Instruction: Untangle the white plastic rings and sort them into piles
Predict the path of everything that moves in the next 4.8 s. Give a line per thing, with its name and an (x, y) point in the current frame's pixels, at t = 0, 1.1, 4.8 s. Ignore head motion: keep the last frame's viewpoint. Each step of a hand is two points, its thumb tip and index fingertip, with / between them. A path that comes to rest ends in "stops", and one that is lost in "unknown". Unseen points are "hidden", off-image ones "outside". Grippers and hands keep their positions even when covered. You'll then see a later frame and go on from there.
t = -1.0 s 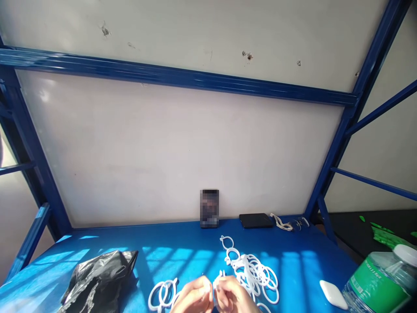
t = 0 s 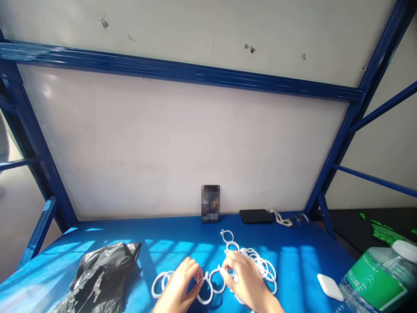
left hand: (200, 276)/(201, 284) (205, 276)/(198, 301) (203, 276)/(191, 296)
right hand: (226, 266)/(227, 273) (221, 289)/(224, 301) (206, 286)/(209, 299)

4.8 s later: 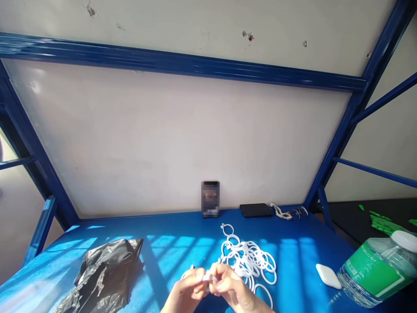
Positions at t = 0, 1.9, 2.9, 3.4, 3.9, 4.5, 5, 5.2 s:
white plastic ring: (207, 277) (211, 284) (213, 295) (209, 272) hidden hidden hidden hidden
white plastic ring: hidden hidden (189, 280) (189, 281) (189, 281) (210, 281) (208, 287) (208, 288)
left hand: (203, 270)/(192, 288) (211, 280)/(206, 283) (206, 290)/outside (203, 269)/(203, 289) (187, 277)/(182, 276) (211, 273)/(206, 283) (211, 292)/(205, 305) (209, 294)/(208, 309)
right hand: (207, 278)/(210, 291) (207, 276)/(210, 289) (210, 298)/outside (220, 269)/(223, 285) unknown

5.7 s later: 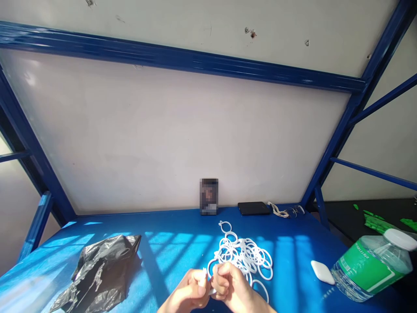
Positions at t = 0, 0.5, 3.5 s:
left hand: (205, 282)/(196, 294) (203, 266)/(204, 262) unknown

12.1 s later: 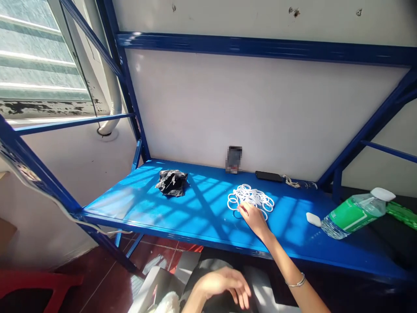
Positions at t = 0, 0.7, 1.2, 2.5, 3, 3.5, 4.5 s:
white plastic ring: (238, 210) (218, 244) (218, 246) (218, 267) (218, 267) (217, 267) (210, 229)
right hand: (239, 207)/(237, 213) (228, 243)/(225, 248) (227, 244)/(225, 239) (227, 258)/(222, 254) (225, 260)/(220, 257) (224, 261)/(220, 259) (209, 221)/(212, 221)

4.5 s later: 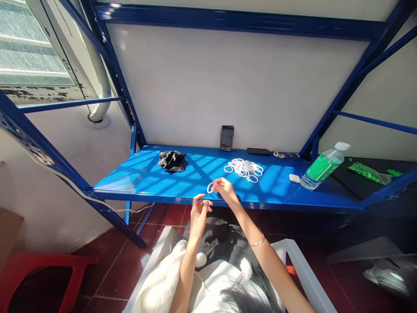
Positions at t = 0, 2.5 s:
white plastic ring: (212, 187) (202, 178)
left hand: (208, 199)/(205, 196) (224, 188)/(223, 191)

